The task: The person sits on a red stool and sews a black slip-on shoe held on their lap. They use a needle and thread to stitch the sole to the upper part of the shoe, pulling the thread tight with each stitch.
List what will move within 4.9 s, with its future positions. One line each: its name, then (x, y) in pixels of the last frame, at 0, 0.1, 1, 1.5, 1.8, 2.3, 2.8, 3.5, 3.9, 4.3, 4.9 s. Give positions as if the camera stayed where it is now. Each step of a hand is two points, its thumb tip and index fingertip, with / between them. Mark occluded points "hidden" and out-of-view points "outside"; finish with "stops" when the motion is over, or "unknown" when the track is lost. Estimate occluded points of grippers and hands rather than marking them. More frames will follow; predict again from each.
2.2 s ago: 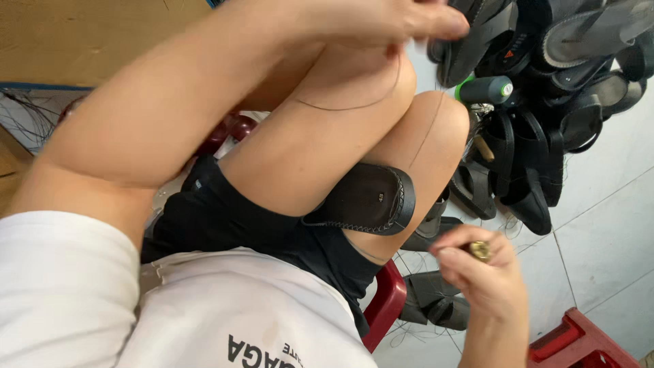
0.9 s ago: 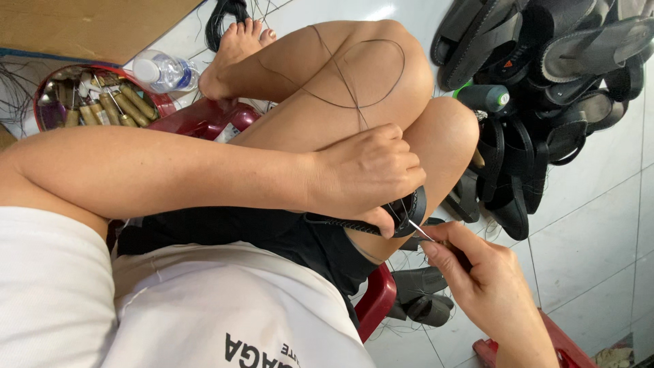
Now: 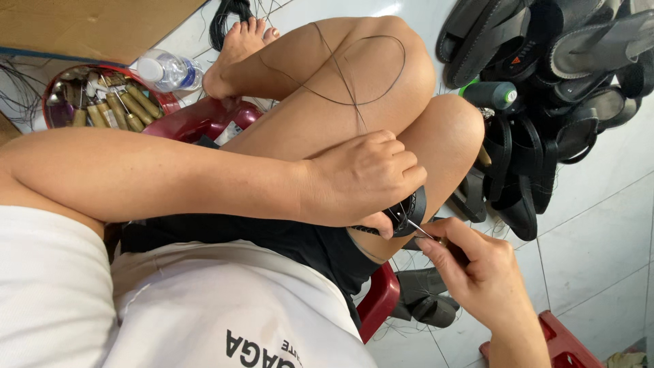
black slip-on sandal: (405, 213) (406, 214) (385, 222) (386, 217) (386, 217) (386, 217) (375, 220) (435, 234) (435, 234) (435, 209) (433, 221)
wooden-handled stitching awl: (446, 245) (441, 245) (438, 262) (464, 256) (552, 291) (467, 236) (445, 212) (524, 321) (427, 290) (419, 274) (422, 274)
dark sewing thread: (355, 102) (357, 104) (348, 106) (362, 110) (349, 125) (453, 162) (413, 191) (314, 164) (367, 139) (360, 114) (355, 100)
left hand: (389, 240)/(394, 191) (388, 242)/(402, 188) (397, 209)/(385, 198) (380, 192)/(360, 199) (381, 192)/(373, 195) (495, 153)/(511, 162) (448, 157)/(439, 181) (408, 273)/(464, 214) (336, 41)/(326, 52) (388, 234)/(409, 209) (394, 226)/(412, 213)
right hand: (427, 249)/(427, 247) (427, 250)/(426, 247) (457, 271)/(450, 259) (422, 237)/(424, 224) (557, 262)/(555, 273) (428, 238)/(427, 246) (410, 210)/(411, 189) (498, 295)/(509, 266) (421, 292)/(427, 270) (424, 283)/(426, 262) (415, 271)/(415, 266)

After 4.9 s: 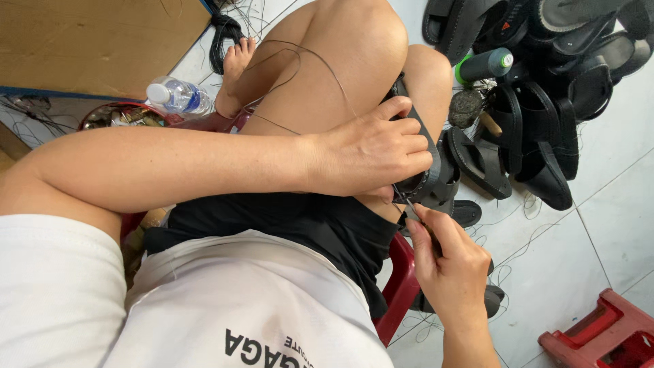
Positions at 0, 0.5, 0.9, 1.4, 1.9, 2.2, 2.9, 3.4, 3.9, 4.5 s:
black slip-on sandal: (421, 169) (406, 142) (410, 143) (397, 151) (397, 151) (397, 151) (397, 151) (383, 177) (384, 180) (384, 124)
wooden-handled stitching awl: (425, 229) (428, 233) (416, 244) (446, 249) (512, 247) (438, 238) (489, 256) (421, 224) (431, 232) (432, 228)
dark sewing thread: (327, 72) (303, 101) (308, 96) (348, 81) (315, 93) (409, 184) (323, 74) (330, 76) (323, 89) (306, 88)
left hand: (391, 189)/(401, 167) (394, 206)/(394, 202) (383, 177)/(370, 175) (372, 168)/(354, 177) (360, 192)/(333, 179) (437, 145)/(450, 159) (428, 115)/(451, 105) (406, 191)/(416, 170) (413, 188)/(411, 171) (390, 213)/(394, 215)
right hand: (418, 227)/(417, 223) (416, 233)/(436, 210) (419, 247)/(414, 236) (414, 223)/(414, 213) (494, 227)/(493, 230) (406, 237)/(407, 230) (463, 231)/(466, 199) (430, 240)/(422, 212) (419, 232)/(417, 219) (419, 231)/(440, 208)

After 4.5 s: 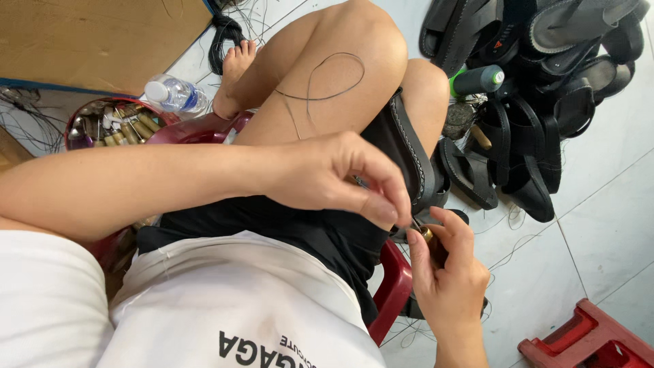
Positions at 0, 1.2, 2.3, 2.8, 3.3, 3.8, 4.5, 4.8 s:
black slip-on sandal: (399, 145) (399, 145) (399, 145) (399, 145) (399, 145) (399, 133) (384, 153) (379, 161)
wooden-handled stitching awl: (429, 237) (431, 236) (448, 239) (500, 241) (424, 230) (422, 227) (402, 241) (402, 249)
dark sewing thread: (319, 97) (322, 94) (406, 202) (388, 148) (384, 148) (353, 72) (331, 77) (321, 112)
left hand: (394, 222)/(398, 225) (401, 192)/(385, 191) (450, 148)/(469, 162) (468, 117)/(453, 32) (376, 101)/(386, 98) (390, 221)/(399, 177) (366, 222)/(356, 212) (370, 235)/(371, 239)
right hand: (416, 239)/(438, 218) (404, 219)/(412, 201) (419, 238)/(415, 238) (465, 229)/(464, 241) (430, 246)/(423, 218) (427, 241)/(423, 219) (403, 247)/(401, 241) (392, 253)/(407, 235)

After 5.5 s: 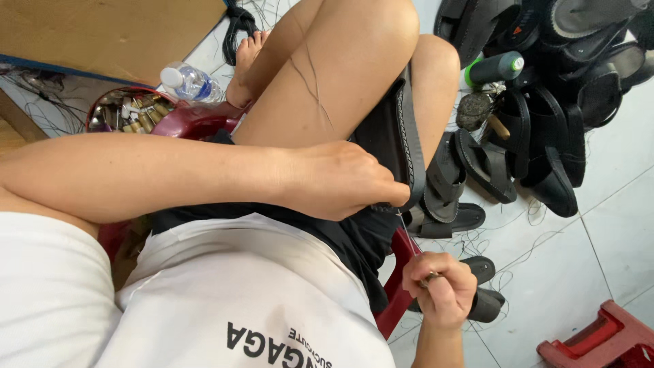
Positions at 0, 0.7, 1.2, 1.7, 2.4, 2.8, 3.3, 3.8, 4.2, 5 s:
black slip-on sandal: (394, 138) (380, 155) (380, 155) (380, 155) (377, 186) (377, 191) (393, 132) (387, 130) (391, 128) (380, 127)
wooden-handled stitching awl: (427, 278) (471, 259) (430, 232) (479, 232) (407, 229) (419, 236) (423, 230) (409, 225) (431, 256) (504, 264)
dark sewing thread: (317, 97) (322, 93) (396, 186) (381, 142) (321, 47) (314, 52) (309, 75) (321, 91) (322, 92) (319, 85)
left hand: (364, 192)/(375, 200) (377, 197)/(362, 182) (438, 146)/(448, 162) unknown
right hand: (426, 275)/(414, 279) (441, 248)/(442, 257) (397, 237)/(399, 233) (440, 231)/(442, 233) (418, 240)/(410, 213) (413, 232)/(412, 222) (413, 230)/(421, 219) (411, 231)/(415, 208) (417, 258)/(410, 250) (491, 246)/(491, 262)

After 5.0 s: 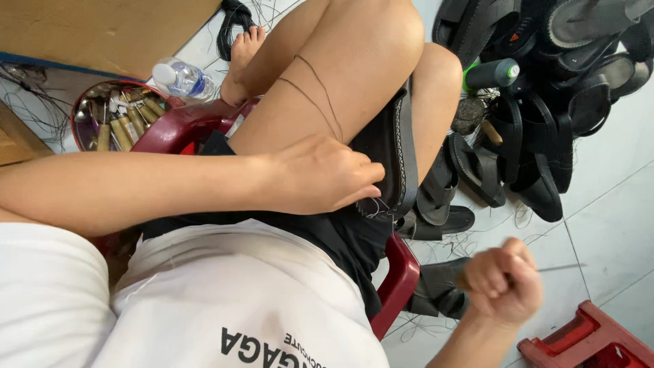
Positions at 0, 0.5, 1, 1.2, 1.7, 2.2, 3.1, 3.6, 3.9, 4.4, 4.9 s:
black slip-on sandal: (388, 145) (388, 145) (388, 145) (388, 145) (388, 145) (381, 186) (378, 196) (380, 150) stops
wooden-handled stitching awl: (501, 276) (417, 250) (439, 246) (452, 233) (513, 234) (415, 230) (419, 233) (392, 249) (395, 252) (398, 290) (390, 253)
dark sewing thread: (321, 90) (316, 95) (285, 115) (421, 169) (333, 86) (344, 57) (331, 86) (308, 90) (302, 88) (305, 91) (303, 98)
left hand: (382, 199)/(360, 184) (379, 210)/(362, 205) (360, 221)/(336, 221) (463, 130)/(469, 144) (460, 206)/(467, 122) (404, 167)/(414, 156) (406, 192)/(398, 178) (362, 232)/(369, 234) (356, 221)/(356, 211) (334, 186)/(370, 192) (341, 210)/(340, 205)
right hand: (489, 257)/(488, 273) (388, 224)/(395, 216) (425, 257)/(437, 227) (416, 232)/(412, 237) (476, 226)/(480, 225) (421, 248)/(414, 217) (406, 233)/(408, 229) (384, 250)/(393, 234) (406, 262)/(397, 233) (389, 296)/(388, 269) (358, 232)/(369, 214)

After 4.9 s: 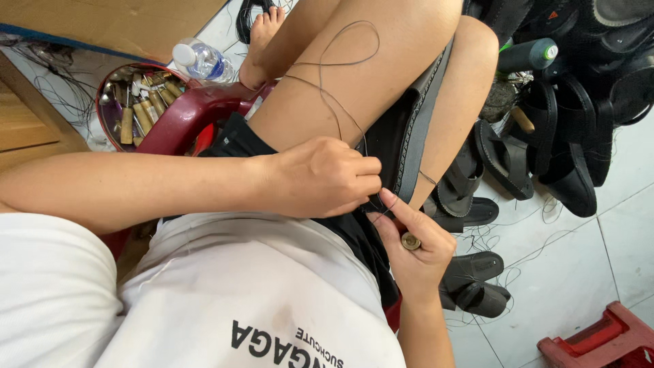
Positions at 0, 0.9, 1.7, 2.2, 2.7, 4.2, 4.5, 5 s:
wooden-handled stitching awl: (410, 241) (441, 235) (412, 232) (406, 224) (410, 229) (407, 231) (403, 221) (409, 225)
dark sewing thread: (322, 77) (320, 97) (339, 109) (324, 99) (326, 98) (298, 116) stops
left hand: (359, 195)/(358, 190) (464, 125)/(466, 136) (348, 35)/(344, 50) (372, 218)/(377, 181) (375, 216)/(381, 182) (371, 205)/(370, 193) (374, 202)/(377, 188) (374, 220)/(371, 206)
right hand: (376, 219)/(389, 200) (412, 234)/(410, 237) (416, 246)/(413, 219) (416, 237)/(408, 215) (407, 226)/(406, 224) (412, 238)/(405, 217) (413, 232)/(404, 213) (424, 240)/(413, 214)

